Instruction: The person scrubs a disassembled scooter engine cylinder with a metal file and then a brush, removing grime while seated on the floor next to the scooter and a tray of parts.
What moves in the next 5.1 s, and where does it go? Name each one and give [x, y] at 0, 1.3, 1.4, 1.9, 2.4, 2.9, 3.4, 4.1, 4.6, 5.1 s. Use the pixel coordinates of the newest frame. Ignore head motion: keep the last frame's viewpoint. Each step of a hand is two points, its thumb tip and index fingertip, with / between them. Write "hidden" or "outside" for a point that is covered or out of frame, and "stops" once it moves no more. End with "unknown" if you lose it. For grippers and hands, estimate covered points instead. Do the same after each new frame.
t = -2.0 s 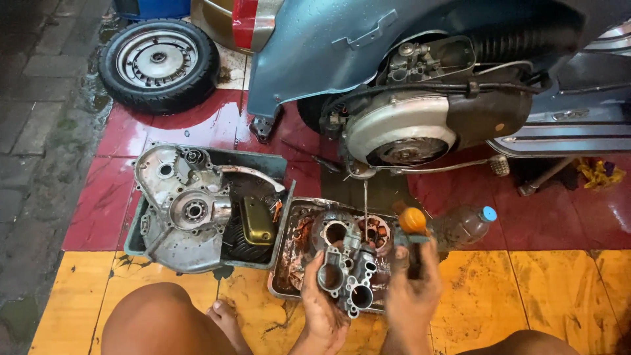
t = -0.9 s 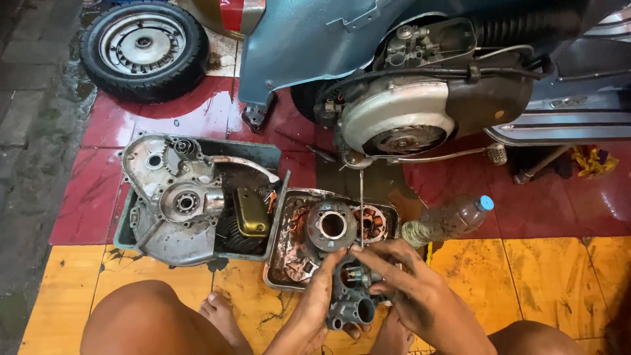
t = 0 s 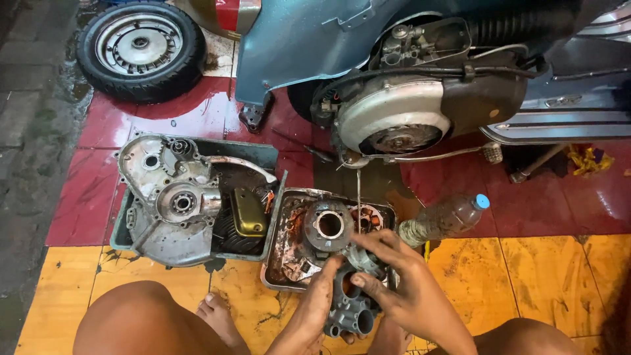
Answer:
grey metal carburetor body: [350, 306] [349, 301] [349, 301] [350, 304] [343, 298] [343, 297] [342, 294] [350, 294] [344, 295] [336, 293]
carburetor cover with orange float: [365, 264] [377, 242] [377, 240] [380, 245] [368, 272] [365, 264] [365, 263] [370, 267] [367, 269] [367, 281]
left hand: [332, 259]/[358, 260] [339, 251]/[359, 257] [338, 251]/[360, 262] [342, 253]/[359, 262] [310, 273]/[318, 243] [316, 263]/[334, 251] [322, 252]/[338, 257] [330, 254]/[343, 274] [327, 251]/[346, 254] [333, 251]/[340, 243]
right hand: [352, 278]/[351, 230] [363, 264]/[378, 221] [359, 269]/[385, 216] [365, 261]/[384, 218] [356, 285]/[361, 253] [345, 282]/[355, 241] [346, 277]/[365, 229] [365, 275]/[375, 241] [357, 279]/[364, 245] [358, 299]/[396, 265]

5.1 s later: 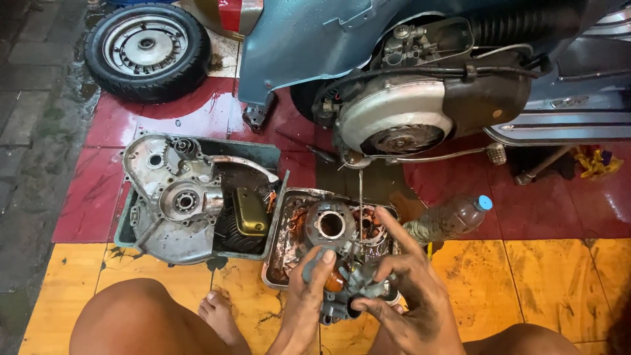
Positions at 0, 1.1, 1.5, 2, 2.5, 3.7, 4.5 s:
grey metal carburetor body: [333, 294] [333, 287] [294, 301] [270, 298] [311, 267] [334, 307] [354, 303]
carburetor cover with orange float: [363, 282] [406, 274] [417, 280] [400, 279] [414, 280] [365, 275] [374, 256]
left hand: [330, 252]/[339, 244] [297, 260]/[356, 266] [264, 263]/[312, 267] [254, 300]/[280, 276] [285, 244]/[331, 231] [334, 284]/[345, 255] [359, 279]/[371, 268]
right hand: [355, 300]/[390, 266] [435, 296]/[425, 243] [451, 302]/[428, 244] [433, 300]/[410, 243] [432, 310]/[426, 250] [368, 297]/[393, 296] [375, 277]/[397, 274]

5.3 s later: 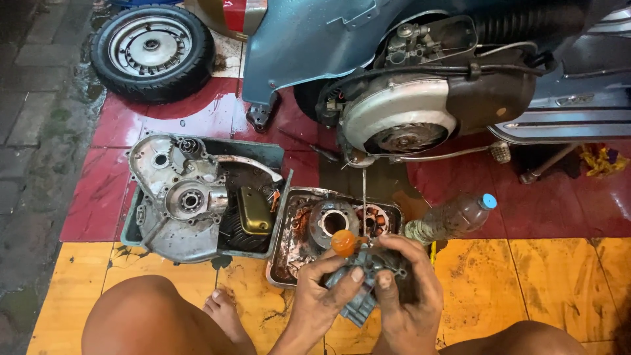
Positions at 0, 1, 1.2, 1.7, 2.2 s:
grey metal carburetor body: [356, 294] [355, 271] [351, 270] [352, 267] [347, 269]
carburetor cover with orange float: [375, 258] [359, 228] [354, 225] [353, 219] [356, 215]
left hand: [362, 275]/[369, 269] [360, 249]/[359, 244] [357, 244]/[357, 238] [352, 238]/[362, 236] [353, 240]/[359, 232]
right hand: [381, 276]/[381, 244] [364, 241]/[358, 221] [360, 240]/[353, 215] [364, 252]/[357, 225] [368, 253]/[359, 224]

